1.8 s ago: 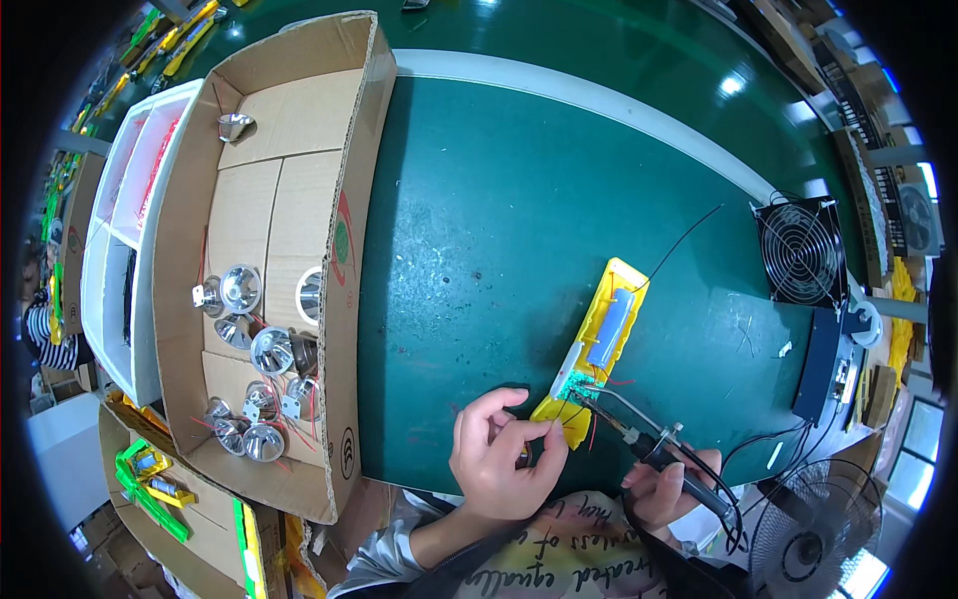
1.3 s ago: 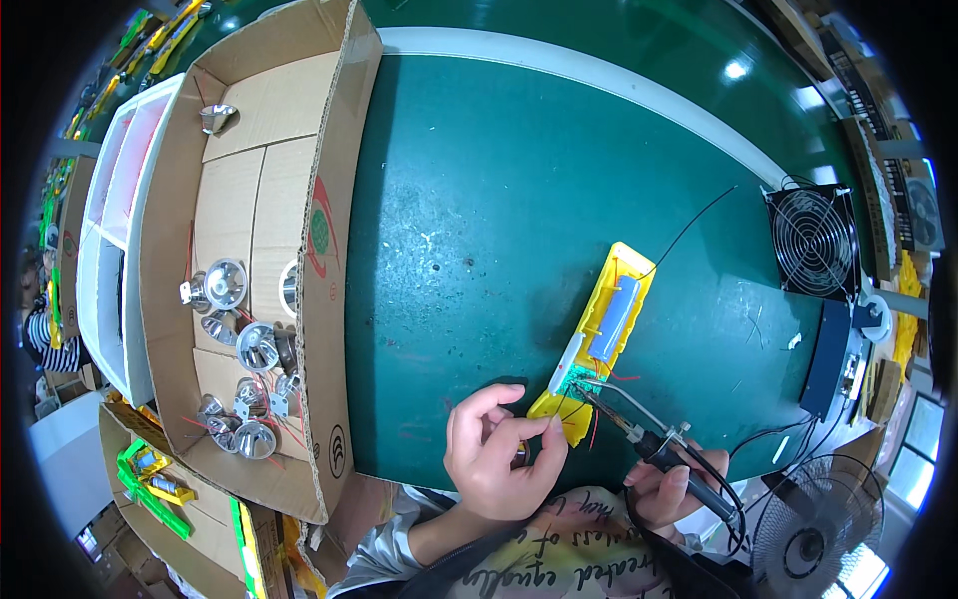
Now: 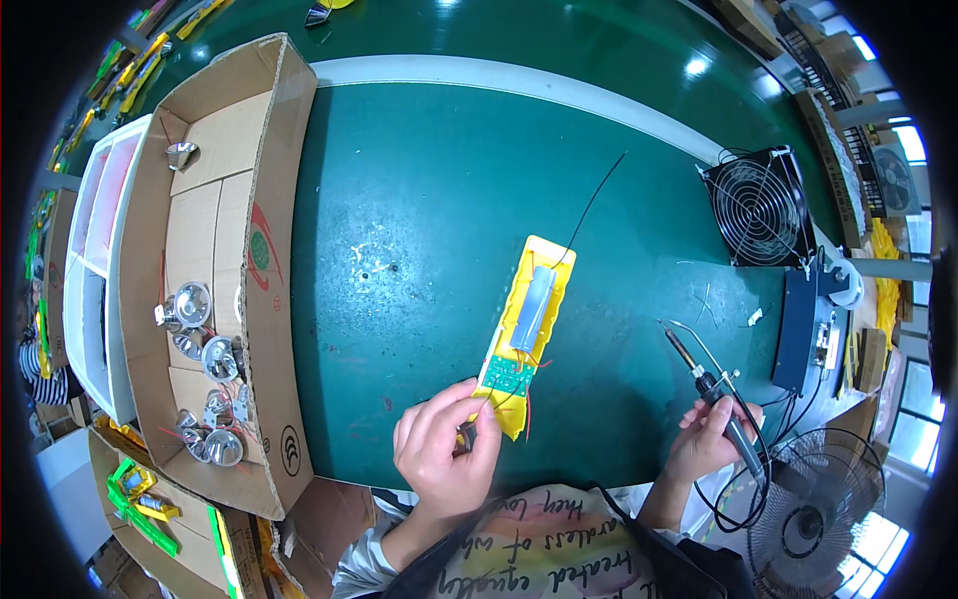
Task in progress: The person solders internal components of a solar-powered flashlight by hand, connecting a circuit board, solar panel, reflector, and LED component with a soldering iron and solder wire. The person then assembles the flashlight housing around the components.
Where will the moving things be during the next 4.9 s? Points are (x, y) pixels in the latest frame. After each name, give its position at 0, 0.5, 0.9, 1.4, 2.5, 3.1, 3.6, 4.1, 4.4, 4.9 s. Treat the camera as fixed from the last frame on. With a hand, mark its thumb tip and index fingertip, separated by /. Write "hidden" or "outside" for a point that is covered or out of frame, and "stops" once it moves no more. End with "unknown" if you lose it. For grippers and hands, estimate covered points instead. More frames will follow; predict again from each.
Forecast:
soldering iron with solder feed tube: (713, 392) (712, 382) (713, 383) (717, 399) (624, 435) (625, 440) (623, 440) (643, 445) (646, 446) (656, 437)
left hand: (481, 407)/(478, 400) (485, 439)/(487, 419) (483, 436)/(480, 419) (470, 437)/(468, 437) (501, 419)/(498, 421) (503, 419)/(500, 420) (505, 418)/(500, 419) (500, 416)/(494, 417) (494, 413)/(487, 409) (486, 412)/(477, 403)
right hand: (726, 397)/(729, 401) (727, 388)/(726, 393) (731, 387)/(727, 391) (742, 406)/(731, 408) (649, 443)/(656, 434) (649, 447)/(659, 440) (649, 449)/(661, 439) (672, 454)/(682, 440) (676, 456)/(683, 443) (684, 444)/(685, 436)

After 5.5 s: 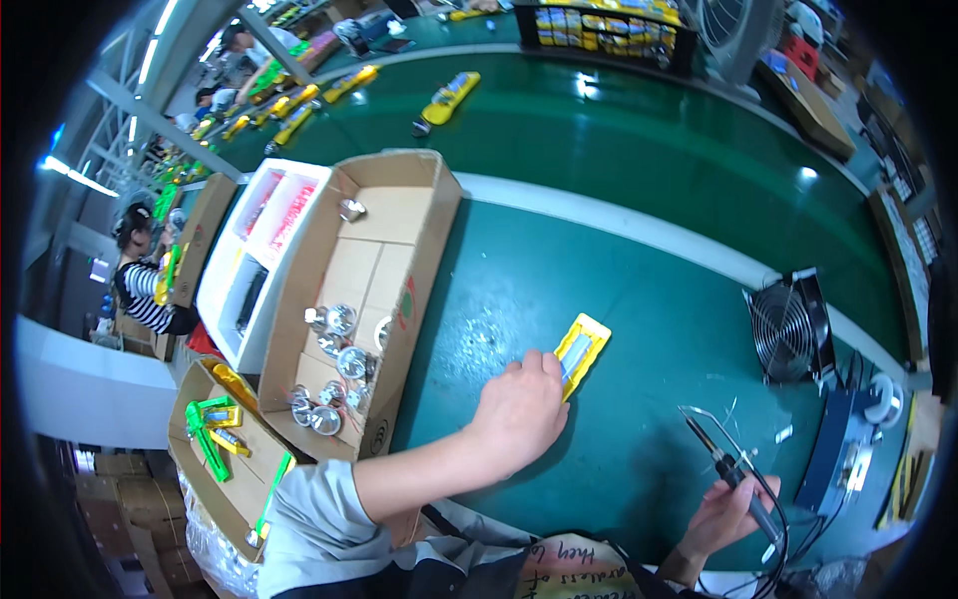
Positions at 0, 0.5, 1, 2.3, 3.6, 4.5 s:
soldering iron with solder feed tube: (732, 472) (735, 450) (717, 404) (717, 387) (750, 486) (749, 487)
yellow flashlight housing with battery and circuit board: (576, 353) (557, 100) (511, 99) stops
yellow flashlight housing with battery and circuit board: hidden hidden hidden (245, 439) (566, 416) (556, 427)
green flashlight housing with solar panel: hidden hidden hidden (219, 439) (525, 426) (578, 484)
left hand: (561, 407)/(544, 373) (563, 124)/(543, 111) (560, 249)/(548, 205) (233, 424)/(230, 440) (549, 414)/(542, 408) (536, 394)/(543, 379)
right hand: (753, 478)/(745, 483) (752, 460)/(741, 468) (759, 446)/(754, 447) (756, 430)/(758, 430) (770, 497)/(759, 494) (765, 493)/(757, 491)

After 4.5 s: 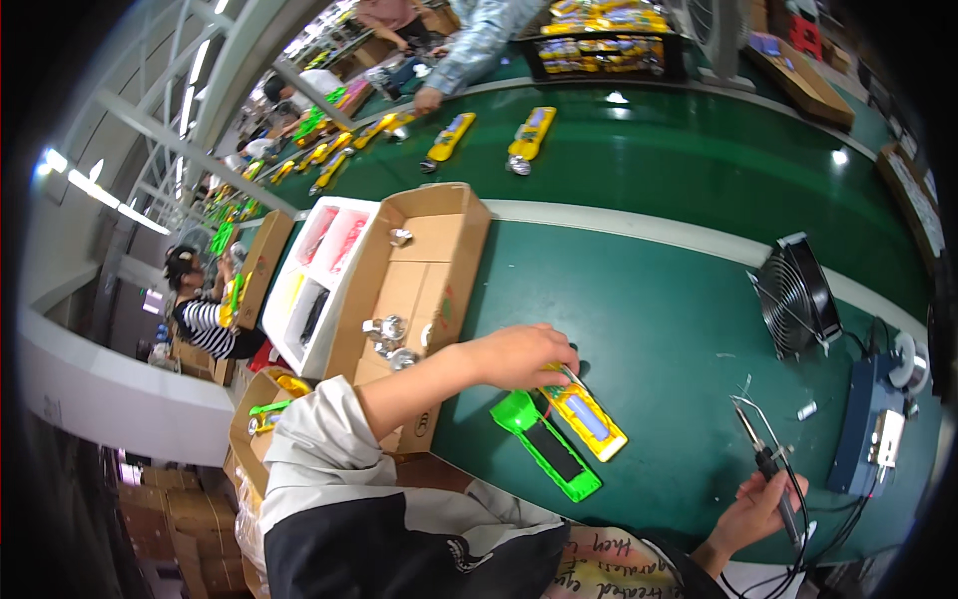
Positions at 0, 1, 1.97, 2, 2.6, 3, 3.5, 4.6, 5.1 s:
soldering iron with solder feed tube: (771, 467) (787, 450) (767, 447) (769, 448) (769, 446) (777, 448) (778, 451) (666, 490) (640, 489)
thin black wire: hidden hidden hidden hidden hidden (315, 306) (285, 314) (539, 450) (553, 441)
left hand: (563, 383)/(570, 370) (310, 297)/(307, 295) (306, 322)/(303, 320) (306, 323)/(303, 321) (295, 316)/(293, 318) (312, 320)/(313, 322) (277, 317)/(282, 320) (521, 458)/(516, 453) (521, 464)/(512, 460)
right hand: (788, 472)/(780, 471) (795, 448)/(797, 453) (780, 447)/(779, 455) (779, 448)/(778, 456) (780, 447)/(778, 455) (787, 453)/(782, 454) (789, 453)/(782, 454) (689, 488)/(697, 495) (656, 489)/(672, 498)

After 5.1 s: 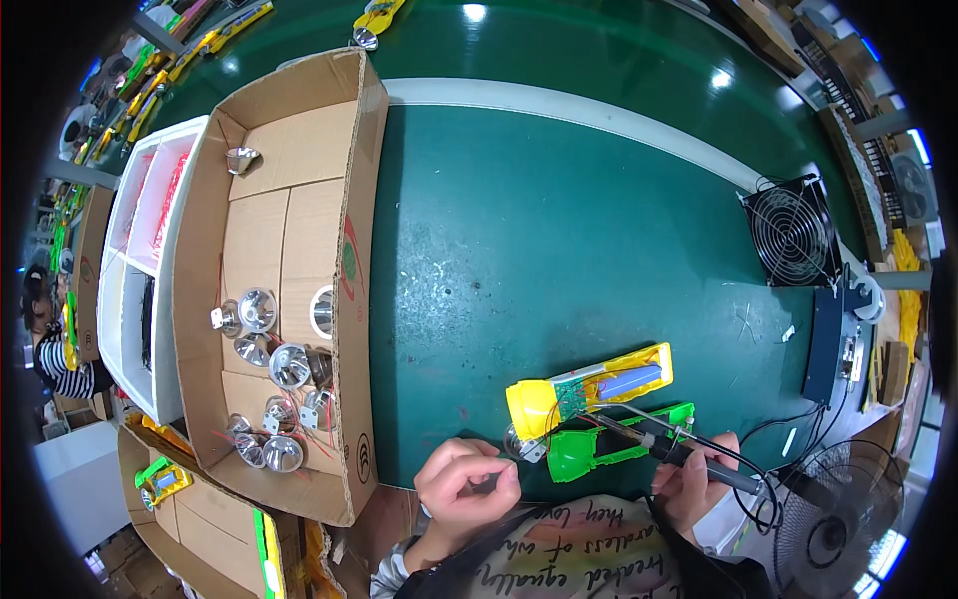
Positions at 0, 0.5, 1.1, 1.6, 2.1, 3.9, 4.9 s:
left hand: (511, 463)/(500, 462) (512, 465)/(502, 467) (511, 467)/(502, 467) (513, 468)/(505, 468) (514, 479)/(504, 479) (514, 475)/(501, 476) (540, 474)/(524, 453)
right hand: (698, 451)/(702, 450) (694, 453)/(700, 452) (694, 457)/(699, 453) (702, 462)/(702, 457) (697, 453)/(698, 452) (684, 466)/(693, 452) (682, 465)/(689, 453)

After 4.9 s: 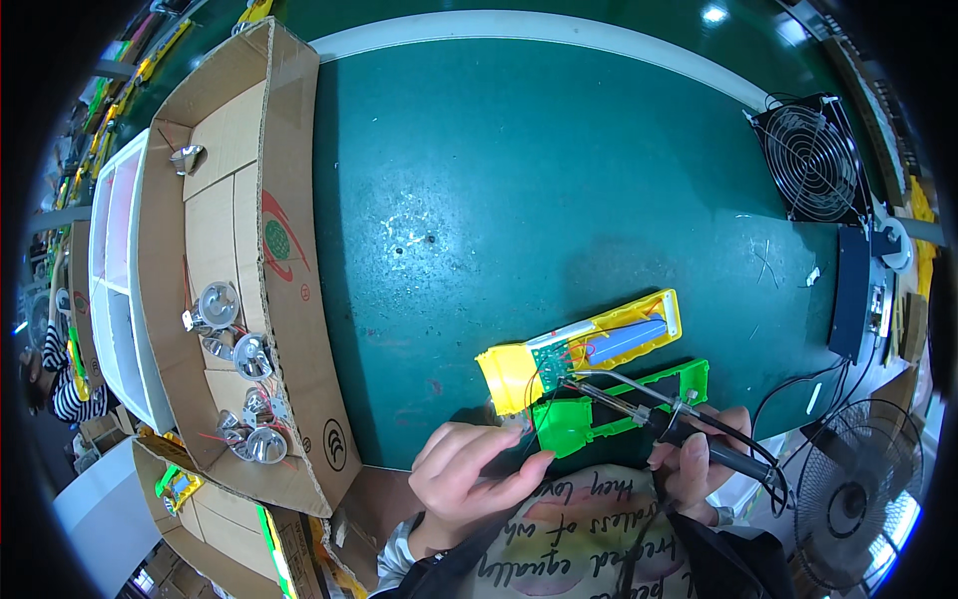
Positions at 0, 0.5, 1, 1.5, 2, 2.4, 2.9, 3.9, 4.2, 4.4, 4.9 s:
soldering iron with solder feed tube: (671, 428) (671, 429) (670, 430) (671, 431) (678, 437) (680, 432) (690, 432) (722, 398) (721, 399) (717, 399) (709, 405)
silver reflector with LED: (509, 416) (509, 416) (509, 416) (509, 416) (509, 416) (509, 416) (509, 416) (509, 416) (494, 411) (485, 415) (460, 386)
left hand: (533, 448)/(509, 428) (522, 449)/(514, 439) (501, 438)/(503, 431) (494, 435)/(495, 428) (491, 433)/(490, 426) (502, 428)/(497, 416) (495, 411)/(487, 408) (480, 403)/(472, 388) (494, 425)/(460, 372) (482, 425)/(468, 393) (454, 398)/(450, 376)
right hand: (694, 439)/(704, 421) (691, 442)/(705, 422) (691, 442)/(706, 422) (685, 444)/(703, 426) (697, 452)/(715, 437) (697, 447)/(714, 434) (712, 448)/(722, 428) (753, 400)/(741, 400) (753, 404)/(741, 401) (749, 402)/(738, 399) (739, 409)/(728, 405)

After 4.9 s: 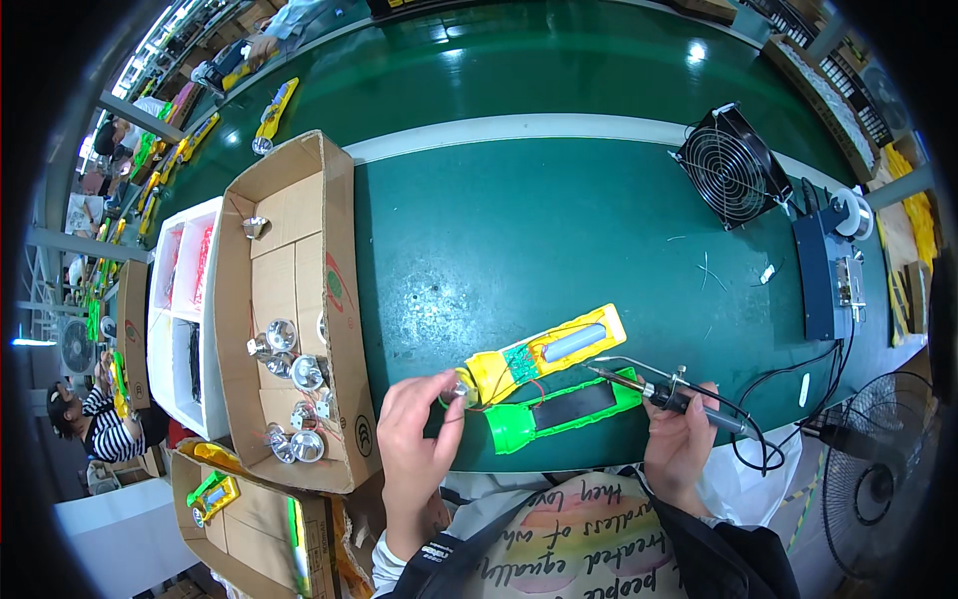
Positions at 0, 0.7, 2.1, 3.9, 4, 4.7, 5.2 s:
soldering iron with solder feed tube: (672, 398) (682, 403) (716, 390) (647, 438) stops
green flashlight housing with solar panel: (566, 409) (540, 406) stops
left hand: (454, 401)/(449, 379) (518, 425)/(525, 413) (556, 412)/(556, 404) unknown
right hand: (699, 396)/(692, 397) (708, 406)/(706, 402) (735, 385)/(736, 389) (646, 449)/(665, 445) stops

